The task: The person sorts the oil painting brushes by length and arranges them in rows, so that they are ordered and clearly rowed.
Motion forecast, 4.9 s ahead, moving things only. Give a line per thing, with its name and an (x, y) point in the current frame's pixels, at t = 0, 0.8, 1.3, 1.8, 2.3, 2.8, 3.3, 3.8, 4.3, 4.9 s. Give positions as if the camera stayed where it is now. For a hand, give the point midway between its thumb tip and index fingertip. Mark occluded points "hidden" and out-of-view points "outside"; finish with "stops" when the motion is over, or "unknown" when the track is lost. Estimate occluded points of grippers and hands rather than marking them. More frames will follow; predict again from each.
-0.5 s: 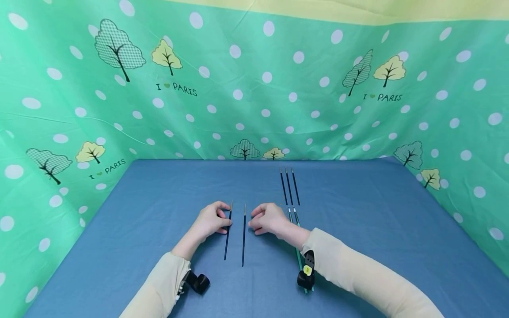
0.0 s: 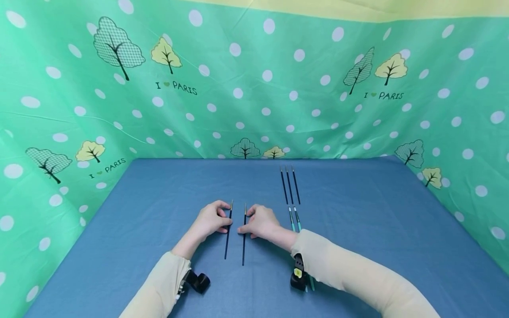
thin dark-handled paintbrush: (244, 235) (249, 235) (252, 235) (257, 229) (277, 204) (294, 193) (301, 188) stops
right hand: (238, 225) (241, 225) (242, 224) (248, 217) (272, 194) (291, 183) (299, 179) (299, 177) (300, 177) (301, 181)

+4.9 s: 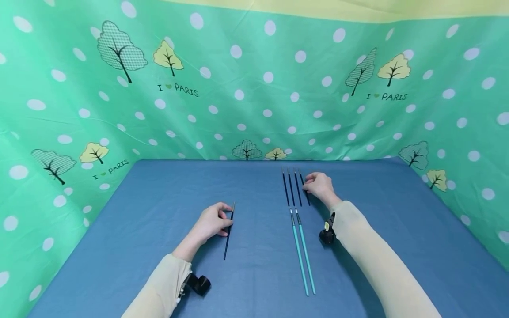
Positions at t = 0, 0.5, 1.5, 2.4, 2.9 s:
thin dark-handled paintbrush: (229, 231) (233, 232) (249, 210) (273, 191) (278, 188)
left hand: (229, 218) (233, 224) (248, 201) (270, 184) (274, 182)

